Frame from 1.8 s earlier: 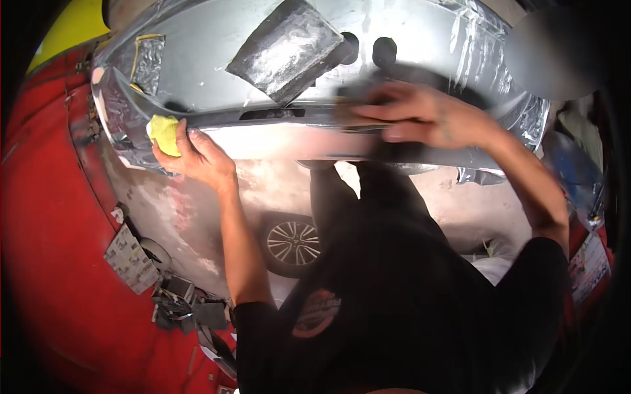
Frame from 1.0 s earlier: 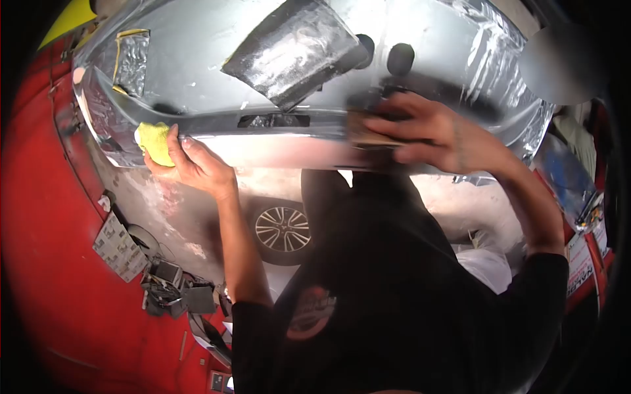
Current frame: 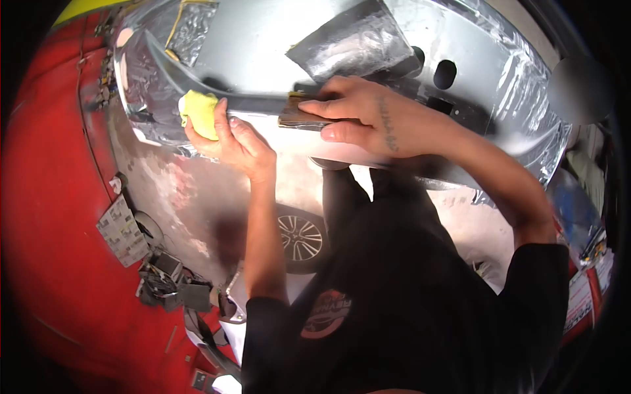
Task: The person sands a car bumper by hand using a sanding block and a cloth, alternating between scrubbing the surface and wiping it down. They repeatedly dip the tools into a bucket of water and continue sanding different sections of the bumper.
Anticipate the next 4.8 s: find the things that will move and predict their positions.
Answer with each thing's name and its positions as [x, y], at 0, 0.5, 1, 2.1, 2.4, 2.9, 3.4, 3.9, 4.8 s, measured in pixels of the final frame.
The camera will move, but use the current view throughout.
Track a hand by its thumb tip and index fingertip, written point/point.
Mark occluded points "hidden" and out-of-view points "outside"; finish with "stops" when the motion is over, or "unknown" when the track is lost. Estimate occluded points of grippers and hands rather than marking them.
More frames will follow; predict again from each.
yellow cloth: [200, 113] [201, 114] [202, 113] [204, 111] [202, 112] [203, 110] [203, 111] [202, 113] [331, 41]
sanding block wrapped in sandpaper: [309, 111] [271, 106] [365, 118] [355, 119] [371, 118] [396, 120] [421, 131] [351, 117] [423, 105]
left hand: [236, 118]/[222, 97] [236, 119]/[223, 98] [237, 119]/[224, 99] [237, 120]/[226, 95] [235, 121]/[223, 96] [237, 122]/[226, 96] [238, 121]/[225, 96] [235, 120]/[223, 96] [326, 87]/[329, 45]
right hand: [326, 128]/[303, 105] [294, 127]/[274, 105] [391, 134]/[363, 107] [393, 146]/[360, 113] [396, 141]/[364, 108] [419, 143]/[393, 114] [444, 156]/[417, 123] [377, 140]/[346, 110] [483, 94]/[406, 64]

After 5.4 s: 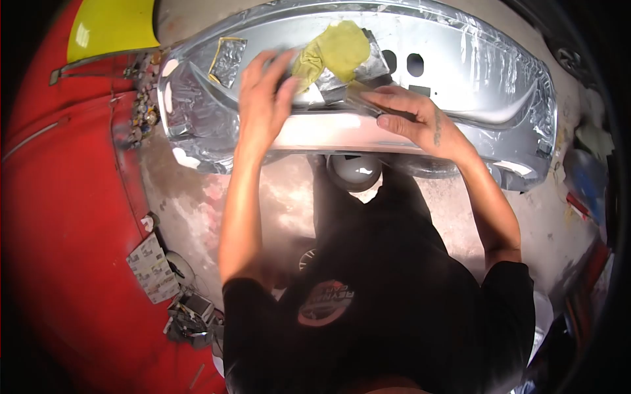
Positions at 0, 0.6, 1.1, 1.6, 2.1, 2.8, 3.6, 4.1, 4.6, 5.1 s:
yellow cloth: [333, 52] [271, 56] [274, 54] [268, 54] [268, 56] [271, 57] [274, 59] [241, 76] [239, 82] [237, 83]
sanding block wrapped in sandpaper: [367, 100] [272, 107] [302, 105] [266, 110] [253, 94] [329, 98] [324, 119] [293, 136] [300, 140] [291, 143]
left hand: [294, 73]/[291, 49] [256, 73]/[262, 59] stops
right hand: [381, 120]/[367, 95] [283, 122]/[273, 105] [309, 119]/[298, 103] [262, 118]/[287, 105] [248, 85]/[266, 97] [336, 113]/[327, 95] [318, 141]/[322, 119] [307, 146]/[283, 136] [316, 149]/[287, 142] [301, 149]/[291, 124]

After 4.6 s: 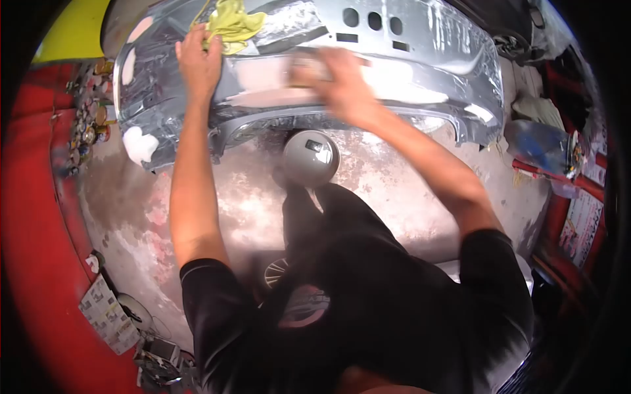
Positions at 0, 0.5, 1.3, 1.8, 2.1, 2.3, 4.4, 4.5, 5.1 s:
yellow cloth: [234, 25] [233, 24] [241, 15] outside [319, 15] [326, 10] [178, 91] stops
sanding block wrapped in sandpaper: [310, 71] [291, 81] [374, 74] [364, 76] [351, 72] [338, 69] [364, 83] [297, 84] [220, 98]
left hand: [218, 34]/[210, 29] [220, 37]/[211, 30] [259, 31]/[231, 11] outside [296, 15]/[290, 6] outside [185, 97]/[163, 88] stops
right hand: [323, 83]/[296, 71] [304, 86]/[295, 60] [381, 91]/[366, 74] [374, 93]/[361, 75] [297, 83]/[287, 70] [347, 86]/[328, 64] [366, 97]/[349, 82] [308, 102]/[284, 96] [251, 95]/[223, 95]

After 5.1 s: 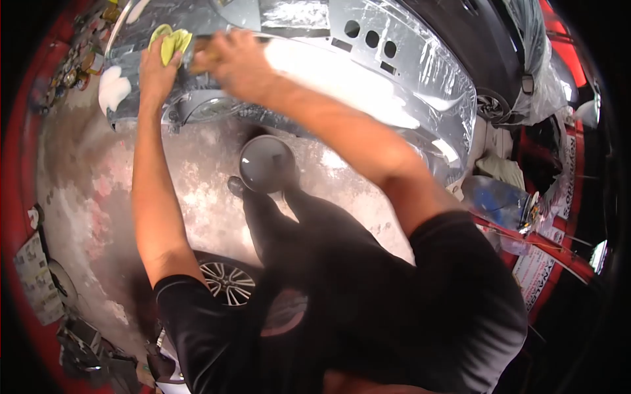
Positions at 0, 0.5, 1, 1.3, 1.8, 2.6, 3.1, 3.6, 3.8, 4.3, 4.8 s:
sanding block wrapped in sandpaper: [207, 55] [199, 54] [226, 33] [357, 66] [333, 48] [290, 45] [279, 58] [285, 67] [305, 70] [294, 63] [281, 46]
right hand: [236, 63]/[211, 54] [217, 68]/[194, 58] [238, 47]/[217, 33] [357, 82]/[348, 56] [332, 65]/[320, 40] [297, 64]/[275, 46] [286, 76]/[268, 62] [289, 85]/[272, 69] [307, 87]/[286, 74] [292, 82]/[273, 66] [291, 64]/[268, 52]

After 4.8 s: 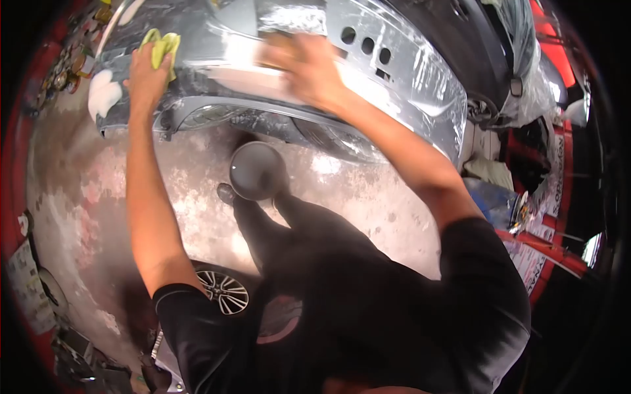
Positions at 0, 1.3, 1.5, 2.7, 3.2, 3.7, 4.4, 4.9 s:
sanding block wrapped in sandpaper: [279, 51] [343, 80] [237, 47] [264, 62] [272, 60] [280, 62] [330, 81] [327, 92]
right hand: [288, 71]/[266, 57] [335, 96]/[323, 75] [244, 64]/[224, 50] [271, 82]/[254, 66] [277, 79]/[258, 62] [285, 82]/[267, 63] [335, 98]/[319, 78] [331, 107]/[313, 89]

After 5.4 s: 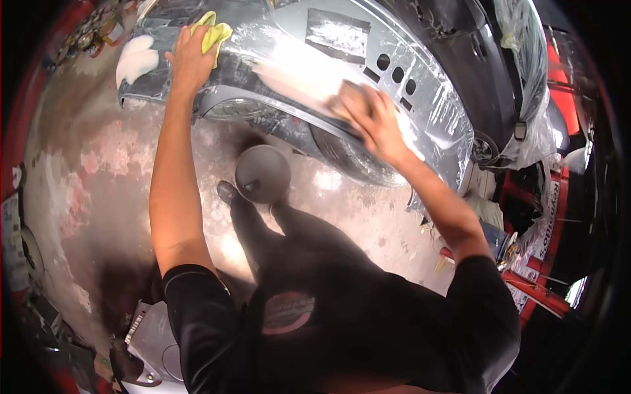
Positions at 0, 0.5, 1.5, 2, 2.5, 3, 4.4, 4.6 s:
yellow cloth: [213, 33] [214, 33] [214, 35] [213, 36] [210, 37] [225, 23] [264, 57] [231, 120]
sanding block wrapped in sandpaper: [348, 101] [334, 87] [292, 52] [269, 51] [314, 63] [424, 150] [373, 193] [321, 207]
left hand: [216, 42]/[209, 26] [216, 41]/[209, 25] [214, 40]/[209, 24] [213, 45]/[210, 28] [211, 45]/[211, 28] [227, 22]/[218, 8] [253, 63]/[256, 38] [219, 123]/[209, 107]
right hand: [352, 119]/[341, 98] [341, 110]/[328, 89] [297, 72]/[284, 47] [273, 66]/[258, 46] [316, 83]/[306, 59] [416, 165]/[423, 146] [375, 207]/[375, 184] [322, 203]/[317, 189]

